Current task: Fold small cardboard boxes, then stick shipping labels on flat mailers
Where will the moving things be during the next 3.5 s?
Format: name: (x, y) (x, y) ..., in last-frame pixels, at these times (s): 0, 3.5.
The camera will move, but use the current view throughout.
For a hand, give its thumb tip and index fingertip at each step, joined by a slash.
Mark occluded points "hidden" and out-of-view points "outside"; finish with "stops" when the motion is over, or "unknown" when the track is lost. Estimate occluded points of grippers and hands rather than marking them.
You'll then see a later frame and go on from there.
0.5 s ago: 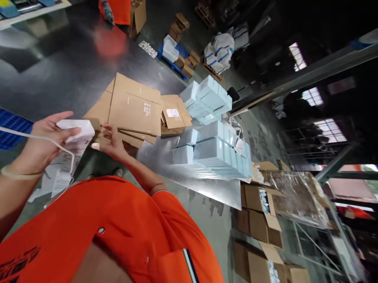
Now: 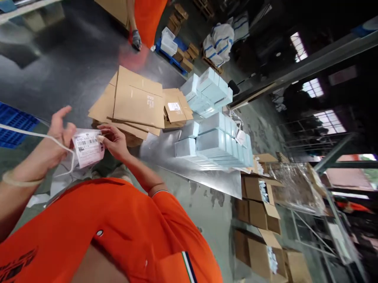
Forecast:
strip of white shipping labels: (84, 148) (96, 153)
left hand: (85, 118)/(72, 112) (101, 144)/(88, 130)
right hand: (93, 135)/(97, 129) (93, 140)/(97, 139)

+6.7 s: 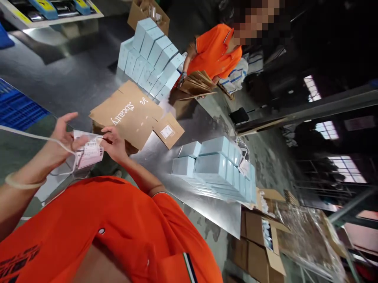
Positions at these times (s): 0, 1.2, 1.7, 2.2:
strip of white shipping labels: (84, 151) (86, 154) (97, 150) (108, 146)
flat brown mailer with white logo: (127, 116) (127, 116) (142, 120) (177, 127)
left hand: (93, 133)/(83, 117) (93, 139)/(92, 138) unknown
right hand: (95, 139)/(98, 131) (124, 113)/(130, 102) (162, 136)/(163, 131) (178, 129)/(182, 124)

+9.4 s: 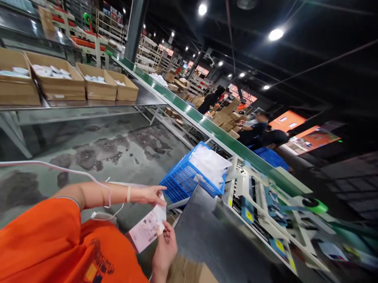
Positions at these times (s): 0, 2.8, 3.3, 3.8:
strip of white shipping labels: (152, 222) (184, 270) outside (169, 260)
flat brown mailer with white logo: (190, 273) outside hidden hidden
right hand: (157, 227)/(161, 223) outside unknown

